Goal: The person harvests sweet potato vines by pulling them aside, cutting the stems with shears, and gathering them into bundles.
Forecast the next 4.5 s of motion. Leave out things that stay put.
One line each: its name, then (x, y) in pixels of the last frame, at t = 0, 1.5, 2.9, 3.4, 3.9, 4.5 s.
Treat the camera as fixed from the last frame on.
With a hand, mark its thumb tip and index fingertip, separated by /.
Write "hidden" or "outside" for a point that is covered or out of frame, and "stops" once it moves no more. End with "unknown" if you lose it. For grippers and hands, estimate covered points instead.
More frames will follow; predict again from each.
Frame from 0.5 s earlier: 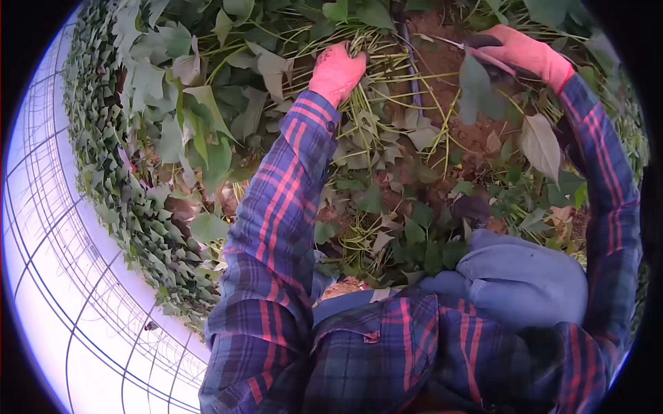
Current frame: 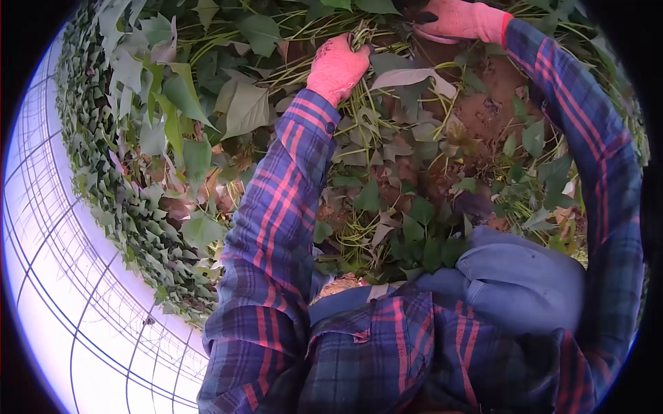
pink-handled shears: (423, 33) (450, 53) (409, 39) (427, 56) (387, 71) (346, 1)
bundle of sweet potato vines: (306, 67) (304, 72) (307, 69) (316, 113) (168, 206) (205, 89)
left hand: (368, 46)/(355, 39) (390, 65)/(361, 57) (373, 40)/(363, 40) (316, 67)/(305, 56) (119, 204)/(112, 189) (293, 51)/(283, 19)
right hand: (428, 34)/(435, 34) (452, 55)/(430, 42) (407, 51)/(397, 40) (423, 57)/(408, 50) (387, 69)/(391, 65) outside

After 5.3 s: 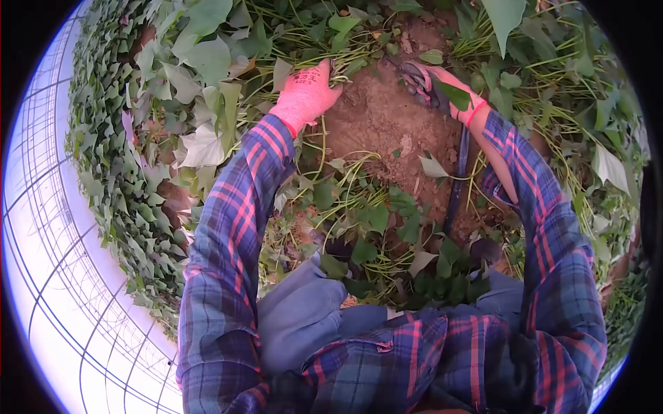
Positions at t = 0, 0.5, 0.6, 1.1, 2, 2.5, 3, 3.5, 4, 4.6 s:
pink-handled shears: (408, 71) (406, 69) (407, 69) (411, 77) (417, 73) (405, 46) (408, 56) (400, 52) (399, 64) (438, 42)
bundle of sweet potato vines: (259, 91) (263, 98) (263, 98) (297, 75) (288, 79) (288, 66) (291, 62) (293, 54) (301, 46) (275, 134)
left hand: (341, 86)/(325, 63) (343, 96)/(327, 64) (344, 104)/(329, 67) (374, 84)/(383, 58) (367, 82)/(367, 62) (382, 45)/(373, 31) (376, 38)/(365, 26) (389, 35)/(384, 17) (383, 44)/(389, 32) (299, 69)/(301, 37)
right hand: (414, 68)/(409, 78) (414, 66)/(401, 70) (413, 65)/(401, 70) (408, 66)/(405, 77) (420, 66)/(412, 72) (406, 42)/(393, 44) (409, 48)/(404, 58) (402, 50)/(413, 58) (399, 57)/(412, 59) (437, 62)/(436, 40)

